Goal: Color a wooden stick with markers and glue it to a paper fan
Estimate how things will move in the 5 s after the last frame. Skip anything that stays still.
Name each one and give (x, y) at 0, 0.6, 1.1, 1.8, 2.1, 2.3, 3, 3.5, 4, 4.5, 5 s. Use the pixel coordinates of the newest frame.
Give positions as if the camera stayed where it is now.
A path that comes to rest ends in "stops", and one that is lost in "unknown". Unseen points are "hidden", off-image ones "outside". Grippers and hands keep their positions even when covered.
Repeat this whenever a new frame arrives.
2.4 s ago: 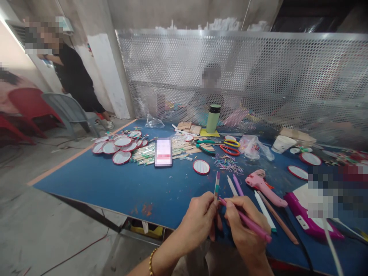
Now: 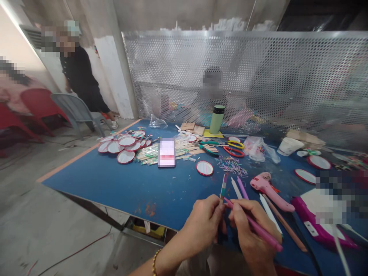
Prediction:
pink marker: (251, 224) (252, 224) (253, 223) (259, 223) (256, 226) (254, 224) (250, 223) (251, 223) stops

